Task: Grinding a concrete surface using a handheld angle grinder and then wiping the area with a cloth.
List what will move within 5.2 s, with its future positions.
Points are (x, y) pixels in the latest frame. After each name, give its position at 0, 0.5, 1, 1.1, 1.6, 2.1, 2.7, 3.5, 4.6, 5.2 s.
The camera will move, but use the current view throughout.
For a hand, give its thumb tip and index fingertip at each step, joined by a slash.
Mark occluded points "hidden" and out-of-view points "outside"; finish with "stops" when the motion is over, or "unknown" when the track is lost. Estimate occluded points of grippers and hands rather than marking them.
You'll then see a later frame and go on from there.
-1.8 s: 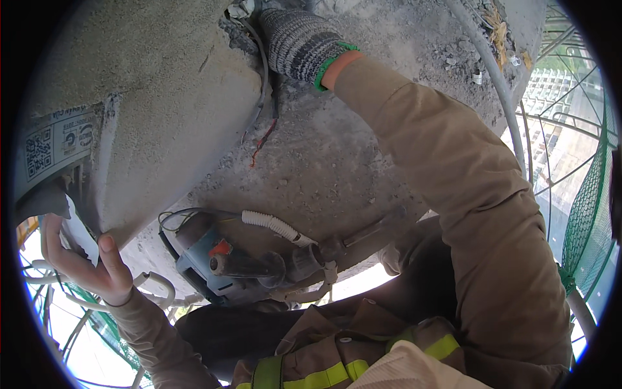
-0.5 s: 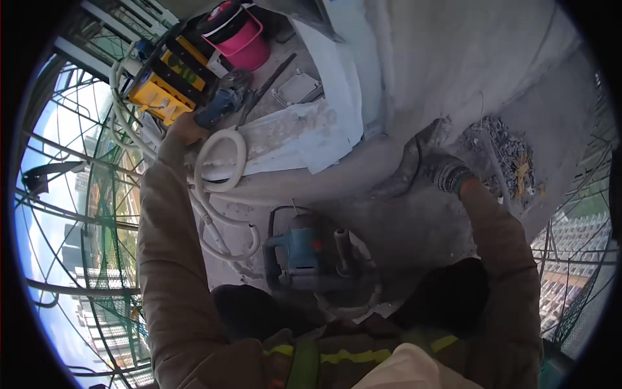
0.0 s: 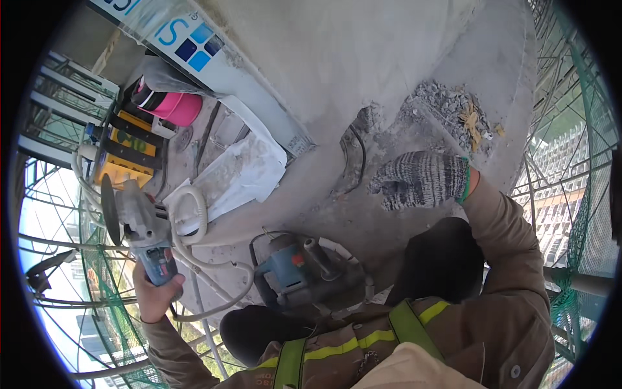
blue angle grinder: (148, 238) (414, 164) (412, 172) (409, 173) (406, 172) (398, 165) (389, 156) (381, 152) (389, 164) (379, 157)
black and grey electrical wires: (363, 160) (363, 160) (363, 160) (363, 160) (363, 160) (362, 155) (348, 160) stops
left hand: (182, 274)/(166, 253) (429, 225)/(408, 187) (434, 210)/(416, 188) (433, 210)/(419, 188) (428, 202)/(411, 186) (368, 183)/(364, 164) (354, 175)/(349, 184) (352, 176)/(349, 185) (350, 178)/(351, 192) (349, 178)/(349, 191)
right hand: (393, 204)/(376, 188) (431, 158)/(410, 149) (422, 153)/(406, 156) (418, 166)/(404, 166) (395, 171)/(394, 171) (385, 158)/(389, 162) (375, 150)/(378, 154) (363, 144)/(365, 148) (385, 163)/(384, 166) (372, 153)/(371, 157)

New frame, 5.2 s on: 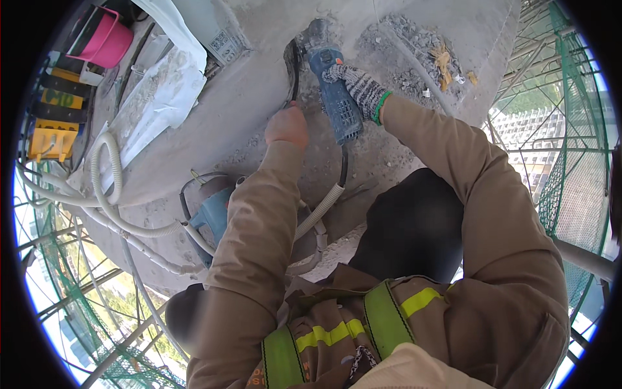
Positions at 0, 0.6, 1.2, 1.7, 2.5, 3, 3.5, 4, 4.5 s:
blue angle grinder: (332, 81) (330, 81) (328, 79) (325, 80) (326, 82) (358, 108) (375, 121) (375, 119) (279, 144)
black and grey electrical wires: (295, 80) (296, 78) (295, 79) (296, 79) (295, 80) (298, 79) (309, 83) (310, 72) (310, 72)
left hand: (295, 107)/(294, 124) (297, 106)/(294, 121) (296, 106)/(295, 123) (295, 106)/(295, 123) (297, 108)/(294, 118) (296, 109)/(294, 125) (296, 138)/(292, 110) (361, 169)/(349, 162) (364, 209)/(352, 173)
right hand: (324, 75)/(323, 82) (322, 74)/(322, 81) (322, 70)/(321, 77) (320, 72)/(319, 80) (321, 74)/(315, 82) (356, 96)/(352, 101) (385, 103)/(367, 112) (385, 125)/(368, 119) (292, 172)/(261, 131)

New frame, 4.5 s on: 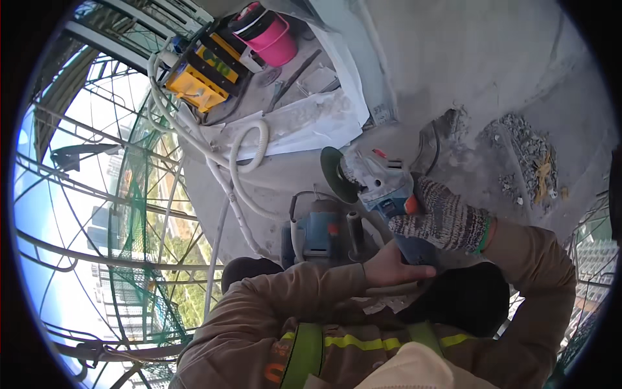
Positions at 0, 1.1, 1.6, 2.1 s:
blue angle grinder: (394, 201) (220, 101) (243, 101) (243, 100)
left hand: (429, 277)/(434, 246) (210, 138)/(211, 124) (223, 133)/(226, 117) (225, 134)/(222, 114)
right hand: (394, 225)/(386, 187) (364, 84)/(355, 69) (375, 75)/(367, 63) (384, 73)/(370, 61)

